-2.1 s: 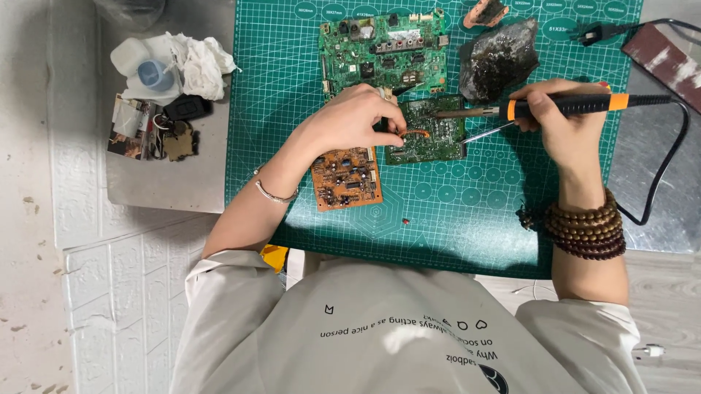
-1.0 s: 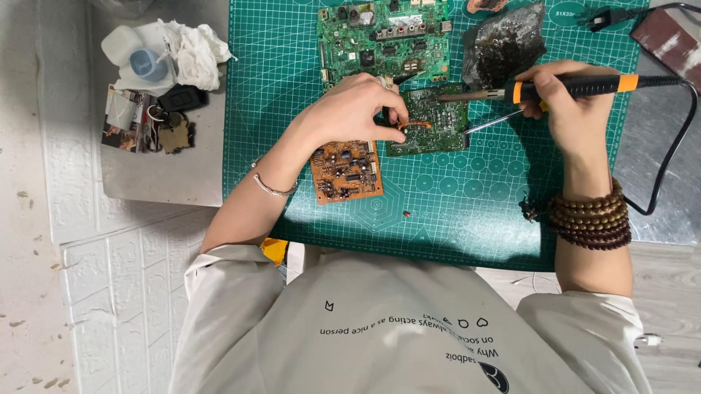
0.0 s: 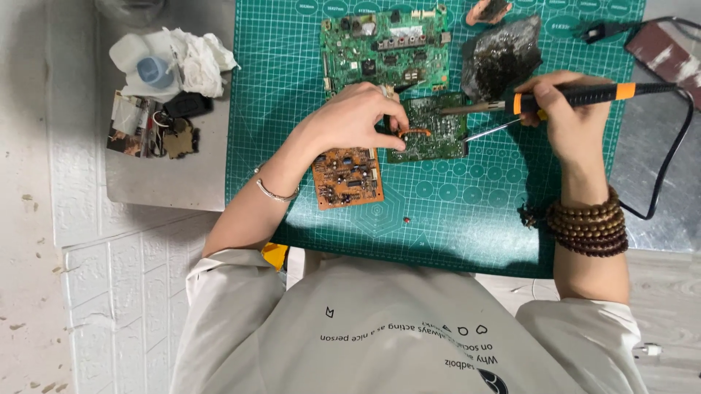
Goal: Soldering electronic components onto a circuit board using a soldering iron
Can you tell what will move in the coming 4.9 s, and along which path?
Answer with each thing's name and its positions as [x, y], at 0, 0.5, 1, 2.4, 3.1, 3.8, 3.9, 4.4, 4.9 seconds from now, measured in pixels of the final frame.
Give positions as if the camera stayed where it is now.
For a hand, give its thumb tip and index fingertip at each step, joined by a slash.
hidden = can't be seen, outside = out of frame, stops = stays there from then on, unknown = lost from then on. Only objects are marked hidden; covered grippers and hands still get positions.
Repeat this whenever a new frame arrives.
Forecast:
black and orange soldering iron: [543, 100] [544, 99] [542, 100] [542, 101] [542, 101] [540, 115] stops
left hand: [404, 150]/[407, 132] [405, 152]/[405, 133] [404, 151]/[405, 134] [405, 151]/[404, 134] [405, 152]/[404, 135] [403, 152]/[404, 134] [403, 152]/[404, 134] [409, 127]/[375, 138] [409, 140]/[407, 132]
right hand: [538, 79]/[530, 92] [540, 79]/[531, 91] [538, 80]/[529, 91] [539, 80]/[529, 93] [539, 81]/[529, 92] [529, 99]/[513, 102] [523, 95]/[507, 99] stops

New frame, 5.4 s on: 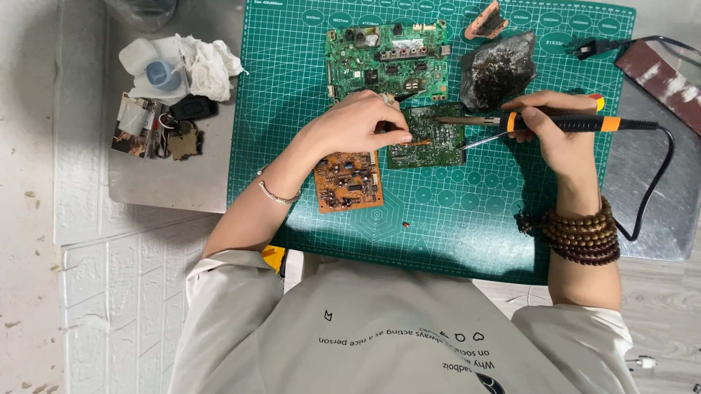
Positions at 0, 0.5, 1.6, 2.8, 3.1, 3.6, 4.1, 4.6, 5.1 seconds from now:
black and orange soldering iron: [538, 123] [538, 122] [538, 123] [540, 122] [539, 122] [540, 122] [539, 121] [537, 127] [510, 146]
left hand: [410, 142]/[408, 140] [408, 145]/[408, 139] [402, 142]/[406, 138] [401, 153]/[402, 143] stops
right hand: [522, 104]/[506, 107] [523, 103]/[507, 109] [523, 106]/[508, 111] [525, 104]/[509, 111] [525, 105]/[510, 110] [524, 105]/[509, 111] [524, 105]/[509, 110] [522, 108]/[507, 111] [495, 128]/[482, 131]

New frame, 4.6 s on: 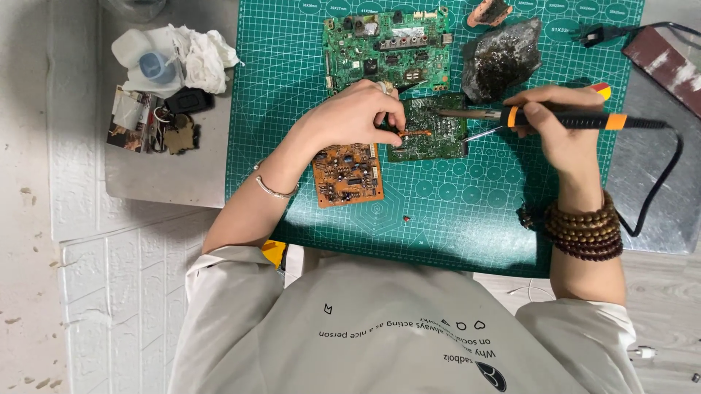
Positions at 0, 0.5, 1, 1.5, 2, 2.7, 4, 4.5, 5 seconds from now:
black and orange soldering iron: [540, 118] [512, 138] [462, 162] [462, 161] [485, 148] [530, 103] [543, 84] stops
right hand: [525, 99]/[509, 102] [496, 120]/[484, 123] [446, 146]/[444, 145] [445, 148]/[443, 144] [465, 128]/[459, 128] [516, 81]/[497, 89] [534, 66]/[518, 83] [529, 69]/[518, 87] [527, 74]/[511, 90]

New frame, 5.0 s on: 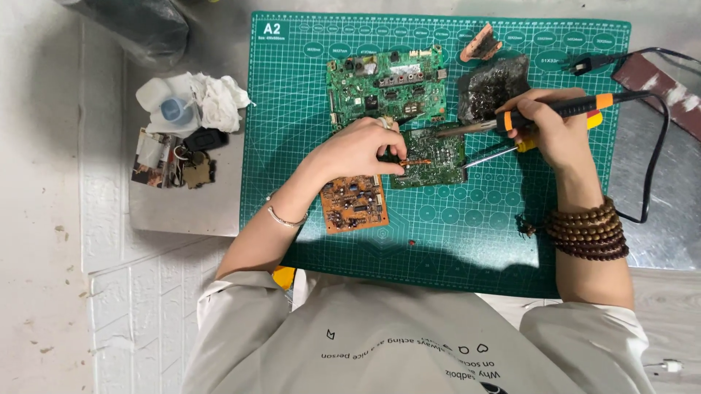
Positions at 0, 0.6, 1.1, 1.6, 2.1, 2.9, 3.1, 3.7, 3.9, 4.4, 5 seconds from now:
right hand: [520, 103]/[506, 118] [520, 99]/[510, 116] [519, 101]/[500, 111] [517, 103]/[499, 111] [516, 102]/[504, 115] [515, 104]/[501, 114] [512, 105]/[498, 114] [524, 100]/[514, 111] [527, 98]/[519, 109] stops

